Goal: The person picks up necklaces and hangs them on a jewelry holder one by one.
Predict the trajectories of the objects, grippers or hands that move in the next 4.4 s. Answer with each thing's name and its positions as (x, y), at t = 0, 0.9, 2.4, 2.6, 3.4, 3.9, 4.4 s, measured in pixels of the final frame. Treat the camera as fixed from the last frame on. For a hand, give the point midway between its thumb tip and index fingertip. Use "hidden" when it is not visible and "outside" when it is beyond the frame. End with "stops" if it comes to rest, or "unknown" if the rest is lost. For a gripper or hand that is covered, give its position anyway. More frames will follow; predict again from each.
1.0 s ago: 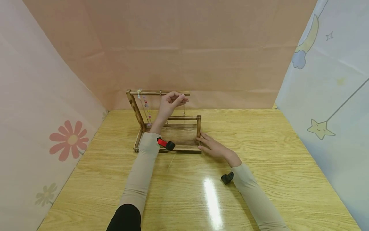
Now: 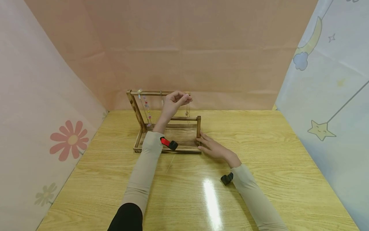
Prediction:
thin gold chain necklace: (188, 111) (190, 111) (188, 105) (186, 105) (181, 106) stops
left hand: (191, 96) (194, 94) (191, 87) (190, 87) (184, 88) (183, 90) (182, 93)

